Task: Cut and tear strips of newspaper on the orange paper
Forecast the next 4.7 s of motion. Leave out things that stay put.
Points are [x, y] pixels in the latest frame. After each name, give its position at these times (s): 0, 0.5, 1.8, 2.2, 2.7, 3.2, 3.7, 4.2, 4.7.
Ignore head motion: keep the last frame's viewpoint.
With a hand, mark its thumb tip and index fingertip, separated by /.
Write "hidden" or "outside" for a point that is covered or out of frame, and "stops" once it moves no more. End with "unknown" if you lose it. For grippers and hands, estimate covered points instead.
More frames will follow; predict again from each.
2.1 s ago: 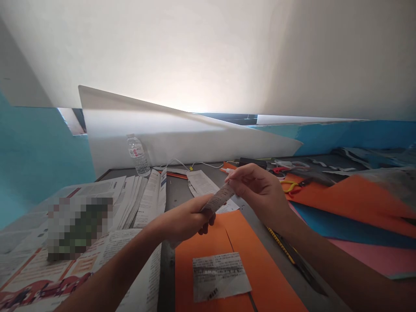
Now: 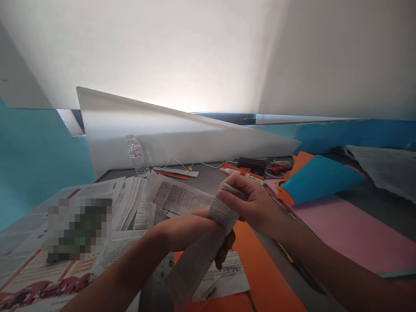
long newspaper strip: [204, 245] [200, 229] [204, 225] [205, 234] [200, 222] [199, 222] [191, 206] [215, 186] [199, 173]
left hand: [222, 236]/[229, 247] [218, 220]/[228, 221] [218, 194]/[223, 204] [213, 184]/[204, 209] [205, 175]/[204, 200] [192, 167]/[203, 181] [173, 166]/[187, 171] [194, 176]/[198, 175] [191, 172]/[186, 171]
right hand: [218, 191]/[225, 199] [219, 192]/[225, 200] [219, 186]/[226, 205] [218, 189]/[226, 205] [212, 201]/[221, 211] [206, 206]/[211, 216] [200, 212]/[209, 224] [221, 207]/[233, 216] [236, 168]/[225, 181]

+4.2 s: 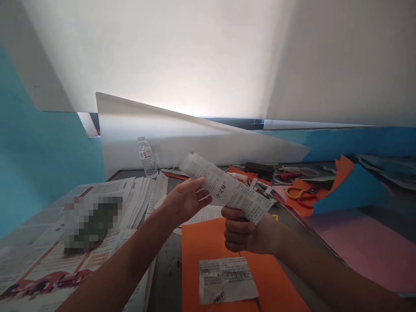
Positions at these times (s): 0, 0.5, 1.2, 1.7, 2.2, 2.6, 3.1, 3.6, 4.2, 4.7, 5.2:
long newspaper strip: [226, 188] [209, 175] [215, 170] [214, 177] [211, 234] [213, 232] [215, 224] [219, 228] stops
left hand: [205, 178]/[208, 177] [201, 174]/[196, 173] [193, 168]/[194, 166] [177, 169]/[193, 165] [229, 222]/[242, 225] [224, 229]/[244, 212] [233, 210]/[241, 211] [226, 189]/[246, 228] [232, 188]/[253, 218] [233, 190]/[255, 220] [238, 194]/[257, 219]
right hand: [231, 208]/[243, 219] [246, 171]/[234, 184] [239, 181]/[244, 189] [244, 178]/[247, 190] [230, 205]/[236, 213] [236, 189]/[246, 206] [234, 188]/[231, 187] [241, 186]/[236, 184] [241, 186]/[239, 184] [238, 186]/[236, 194] [239, 186]/[238, 195]

